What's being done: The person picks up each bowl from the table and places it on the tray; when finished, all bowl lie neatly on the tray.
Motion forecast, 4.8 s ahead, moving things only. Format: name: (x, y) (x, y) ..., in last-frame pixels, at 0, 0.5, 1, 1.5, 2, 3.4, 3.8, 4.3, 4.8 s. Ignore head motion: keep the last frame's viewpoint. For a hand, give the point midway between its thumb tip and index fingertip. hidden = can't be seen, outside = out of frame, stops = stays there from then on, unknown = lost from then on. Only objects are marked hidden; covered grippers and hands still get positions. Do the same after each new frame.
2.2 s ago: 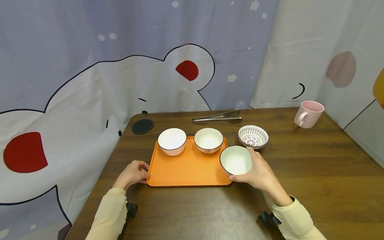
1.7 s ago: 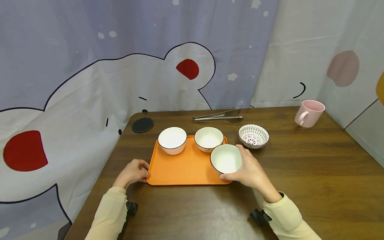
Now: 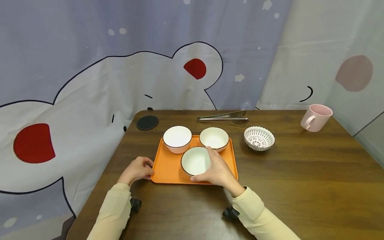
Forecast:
pale green bowl with dark rim: (196, 162) (189, 162) (178, 165) stops
right hand: (197, 160) (189, 161) (178, 163) (177, 161) (190, 153) (219, 149) (229, 145) (239, 143) (253, 140)

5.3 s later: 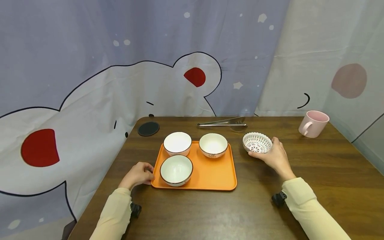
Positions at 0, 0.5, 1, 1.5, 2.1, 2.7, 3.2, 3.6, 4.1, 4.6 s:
white lattice basket bowl: (257, 144) (258, 144) (257, 143) (259, 143) (261, 142) (257, 147) (251, 152) (248, 156) (241, 161) (233, 165)
right hand: (259, 144) (259, 143) (254, 143) (257, 144) (257, 143) (255, 148) (250, 153) (246, 157) (239, 162) (231, 165)

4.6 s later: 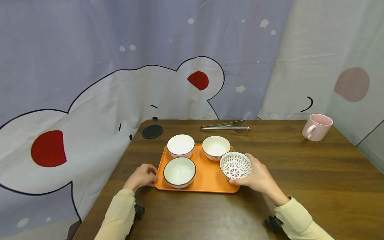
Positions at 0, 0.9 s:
white lattice basket bowl: (235, 167) (222, 172)
right hand: (234, 167) (220, 173)

